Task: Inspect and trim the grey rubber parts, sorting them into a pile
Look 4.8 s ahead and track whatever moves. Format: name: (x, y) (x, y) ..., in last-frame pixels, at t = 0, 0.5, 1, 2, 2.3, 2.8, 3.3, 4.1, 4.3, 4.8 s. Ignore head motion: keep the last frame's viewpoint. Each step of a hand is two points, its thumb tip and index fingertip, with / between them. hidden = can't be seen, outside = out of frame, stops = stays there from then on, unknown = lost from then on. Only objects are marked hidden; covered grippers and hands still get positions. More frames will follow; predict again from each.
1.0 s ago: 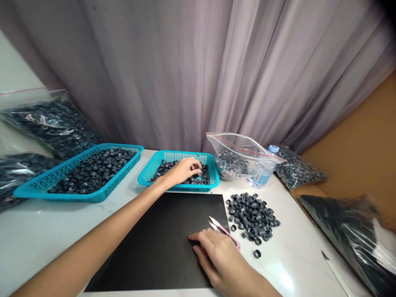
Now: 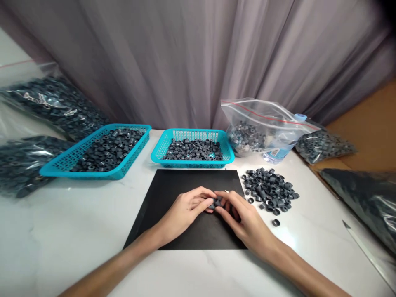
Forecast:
handful of small grey rubber parts: (215, 203) (210, 203) (216, 206) (213, 202) (214, 204) (213, 204) (212, 207) (213, 209) (215, 206) (214, 213)
left hand: (214, 201)/(217, 200) (216, 214)/(218, 201) (212, 214)/(219, 199) (209, 206)/(213, 197) (210, 207)/(213, 200) (212, 208)/(214, 200) (216, 219)/(217, 203) (200, 202)/(207, 201) (214, 207)/(214, 204) (209, 200)/(211, 204)
right hand: (220, 210)/(214, 197) (224, 210)/(217, 205) (222, 215)/(217, 201) (227, 211)/(218, 208) (226, 211)/(220, 202) (226, 209)/(221, 207) (225, 207)/(220, 206) stops

